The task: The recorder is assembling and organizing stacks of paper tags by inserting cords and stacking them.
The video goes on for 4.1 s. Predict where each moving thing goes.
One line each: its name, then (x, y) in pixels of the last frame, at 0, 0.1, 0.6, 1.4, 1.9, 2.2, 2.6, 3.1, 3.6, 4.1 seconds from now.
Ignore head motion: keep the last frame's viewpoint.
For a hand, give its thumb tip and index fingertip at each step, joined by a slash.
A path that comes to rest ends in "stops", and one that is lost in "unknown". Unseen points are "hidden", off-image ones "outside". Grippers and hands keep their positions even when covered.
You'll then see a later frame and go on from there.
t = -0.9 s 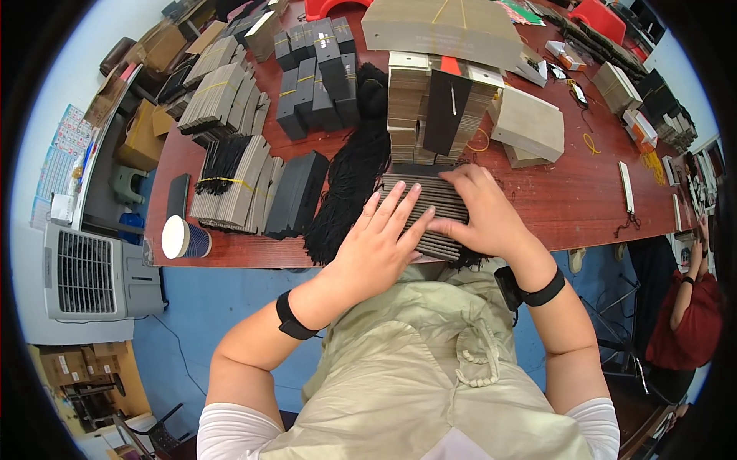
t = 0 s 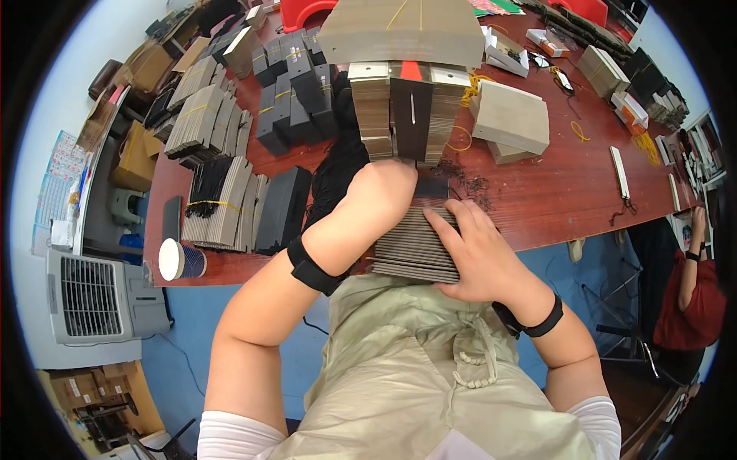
stack of paper tags with black cords: (415, 243) (414, 244) (410, 241) (410, 228) (418, 228) (415, 223) (318, 195) (314, 203) (417, 281) (429, 203)
left hand: (404, 195)/(401, 182) (405, 199)/(400, 182) (415, 208)/(411, 197) (395, 262)/(405, 185) (405, 258)/(414, 186) (397, 263)/(403, 178) (302, 270)/(302, 157) (275, 237)/(314, 161) (359, 304)/(434, 225) (439, 282)/(384, 140)
right hand: (442, 280)/(433, 210) (445, 281)/(433, 213) (435, 276)/(421, 208) (426, 264)/(414, 195) (423, 261)/(423, 188) (426, 267)/(435, 172) (388, 255)/(385, 212) (431, 234)/(435, 183) (466, 270)/(403, 199) (413, 303)/(451, 128)

